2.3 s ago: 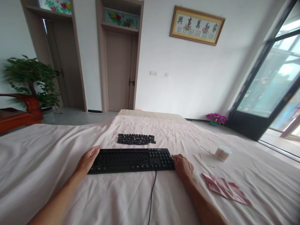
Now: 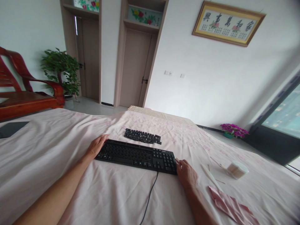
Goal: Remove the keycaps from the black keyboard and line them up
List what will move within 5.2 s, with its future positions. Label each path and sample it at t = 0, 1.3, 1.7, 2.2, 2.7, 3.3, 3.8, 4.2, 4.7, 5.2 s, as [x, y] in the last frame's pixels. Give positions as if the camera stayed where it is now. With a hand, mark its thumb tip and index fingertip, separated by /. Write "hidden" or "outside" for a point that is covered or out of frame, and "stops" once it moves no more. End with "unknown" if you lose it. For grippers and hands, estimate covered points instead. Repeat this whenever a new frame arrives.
black keyboard: [137, 156] [146, 154] [143, 153] [141, 150] [140, 149] [140, 149] [141, 150] stops
metal wire keycap puller: [180, 164] [186, 164] [162, 156] [122, 144] [112, 146] [111, 144] [115, 147] [123, 144] [111, 140] [116, 141]
black keycap: hidden hidden hidden hidden hidden hidden hidden [129, 145] [121, 143] [115, 141]
left hand: [106, 136]/[109, 136] [116, 135]/[118, 134] [115, 139]/[118, 137] [108, 143]/[114, 143] [107, 147]/[113, 147] [107, 155]/[111, 151] [111, 153]/[112, 151] [111, 152]/[112, 153] [112, 146]/[113, 143] [114, 143]/[115, 135]
right hand: [177, 160]/[177, 167] [182, 158]/[183, 163] [180, 154]/[180, 150] [127, 138]/[127, 135] [111, 143]/[112, 148] [103, 145]/[104, 150] [105, 145]/[106, 151] [114, 142]/[111, 153] [109, 144]/[109, 147] [116, 142]/[116, 143]

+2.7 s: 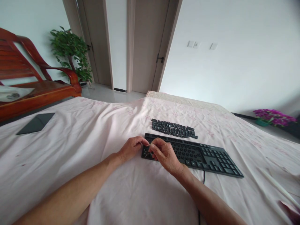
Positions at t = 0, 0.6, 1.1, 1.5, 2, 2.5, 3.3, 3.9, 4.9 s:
metal wire keycap puller: [151, 149] [148, 145] [154, 148] [164, 145] [149, 141] [151, 139] [160, 127] [165, 118] [163, 143]
black keycap: hidden hidden hidden [171, 146] [158, 141] [148, 138] [154, 118] stops
left hand: [141, 145]/[148, 146] [144, 157]/[148, 151] [148, 155]/[148, 151] [149, 153]/[148, 154] [147, 146]/[146, 140] [149, 142]/[147, 131] [145, 137]/[149, 134] [146, 138]/[150, 135] [150, 154]/[150, 155]
right hand: [150, 145]/[151, 151] [140, 147]/[141, 152] [142, 146]/[143, 153] [153, 143]/[150, 155] [150, 147]/[147, 149] [152, 141]/[151, 141] [157, 117]/[157, 117] [164, 112]/[158, 119] [148, 147]/[150, 152]

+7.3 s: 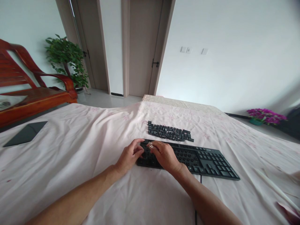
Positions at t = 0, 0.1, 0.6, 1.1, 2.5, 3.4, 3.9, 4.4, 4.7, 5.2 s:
metal wire keycap puller: [150, 146] [149, 147] [153, 149] [152, 150] hidden [168, 133] [159, 155] [157, 156] [147, 164] [162, 157]
black keycap: [144, 144] [143, 144] [147, 147] [146, 147] [153, 123] stops
left hand: [143, 150]/[144, 142] [143, 149]/[143, 141] [146, 149]/[145, 143] [146, 149]/[143, 138] [143, 146]/[145, 139] [144, 149]/[150, 145] [150, 154]/[156, 156] unknown
right hand: [151, 146]/[148, 148] [148, 149]/[147, 149] [151, 149]/[148, 148] [151, 149]/[146, 145] [157, 122]/[155, 121] [167, 125]/[160, 132] [159, 149]/[159, 155] [145, 160]/[148, 163] [140, 164]/[146, 167] [151, 158]/[152, 164]

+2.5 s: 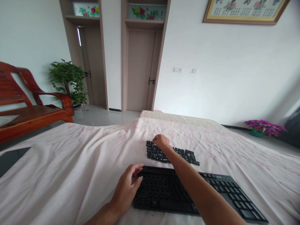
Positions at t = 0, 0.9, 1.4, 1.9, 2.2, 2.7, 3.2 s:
black keyboard: [192, 193] [195, 196] [196, 199] [196, 198] stops
metal wire keycap puller: hidden [169, 161] [161, 193] [158, 195] [146, 210] [165, 197] [177, 191]
left hand: [141, 178]/[143, 167] [142, 182]/[149, 176] [150, 190]/[157, 193] unknown
right hand: [155, 142]/[154, 141] [167, 150]/[160, 158] [160, 185]/[160, 193] [143, 203]/[147, 207] [137, 212]/[145, 213] [151, 200]/[153, 209] [161, 191]/[162, 208]

